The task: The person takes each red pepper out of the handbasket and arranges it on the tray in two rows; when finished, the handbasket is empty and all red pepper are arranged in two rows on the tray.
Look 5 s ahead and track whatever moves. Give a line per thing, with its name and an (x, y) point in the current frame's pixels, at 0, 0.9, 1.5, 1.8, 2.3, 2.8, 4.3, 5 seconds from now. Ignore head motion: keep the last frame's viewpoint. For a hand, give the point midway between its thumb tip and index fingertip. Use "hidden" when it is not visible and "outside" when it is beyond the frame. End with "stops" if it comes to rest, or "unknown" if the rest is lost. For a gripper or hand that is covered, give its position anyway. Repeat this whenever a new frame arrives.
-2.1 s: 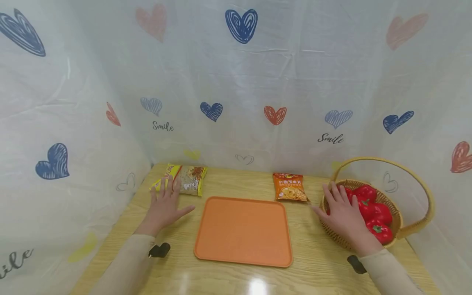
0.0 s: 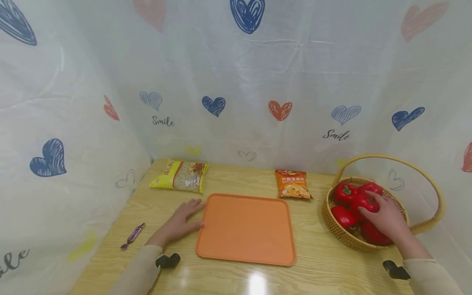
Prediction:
red bell pepper: (365, 204) (363, 205) (358, 201) (353, 198) (343, 198) (335, 197) (285, 195) (263, 197)
right hand: (364, 202) (360, 205) (354, 199) (348, 197) (338, 197) (331, 195) (281, 194) (258, 197)

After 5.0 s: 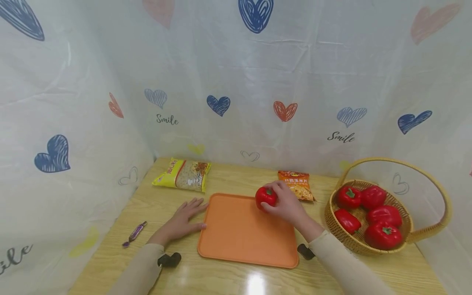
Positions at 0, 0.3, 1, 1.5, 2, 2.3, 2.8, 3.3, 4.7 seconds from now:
red bell pepper: (266, 198) (259, 198) (244, 197) (236, 197) (227, 197) (224, 197) stops
right hand: (261, 198) (253, 199) (239, 197) (230, 196) (221, 196) (217, 196) (215, 196) (214, 196) (227, 199)

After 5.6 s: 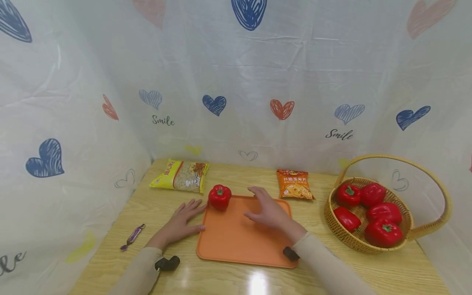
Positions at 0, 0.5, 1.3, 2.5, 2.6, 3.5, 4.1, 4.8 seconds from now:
right hand: (244, 202) (254, 206) (270, 207) (310, 211) (314, 212) (352, 215) (372, 219) (376, 226)

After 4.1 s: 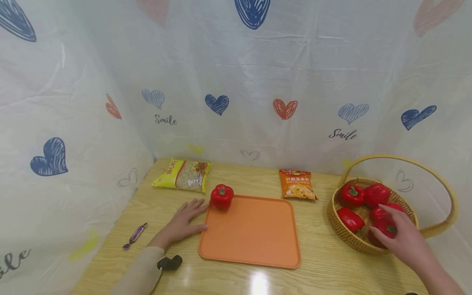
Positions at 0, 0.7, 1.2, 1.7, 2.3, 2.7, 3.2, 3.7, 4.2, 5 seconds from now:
red bell pepper: (383, 234) (384, 234) (382, 234) (381, 234) (382, 233) (383, 230) (382, 224) (379, 220) (373, 217) (357, 213)
right hand: (376, 220) (380, 227) (376, 228) (376, 229) (378, 228) (379, 225) (378, 220) (374, 215) (367, 212) (351, 208)

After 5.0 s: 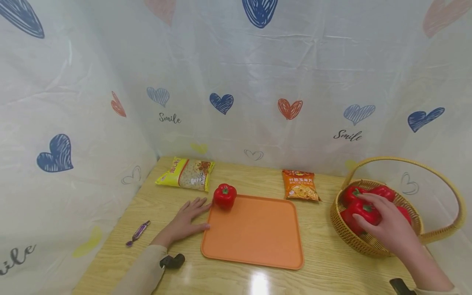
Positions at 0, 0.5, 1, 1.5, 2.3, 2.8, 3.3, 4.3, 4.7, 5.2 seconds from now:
red bell pepper: (364, 215) (353, 211) (341, 209) (329, 209) (308, 207) (293, 206) (281, 204) (261, 200) (256, 200) (253, 200)
right hand: (355, 210) (346, 207) (334, 205) (323, 204) (301, 205) (286, 203) (274, 202) (253, 198) (248, 199) (245, 198)

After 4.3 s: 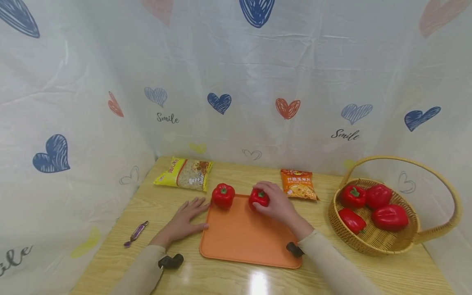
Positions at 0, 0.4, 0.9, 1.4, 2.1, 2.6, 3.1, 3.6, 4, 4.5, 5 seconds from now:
right hand: (251, 198) (247, 199) (243, 197) (244, 198) (244, 198) (248, 196) (254, 198) (264, 199) (272, 200) (286, 202) (302, 206)

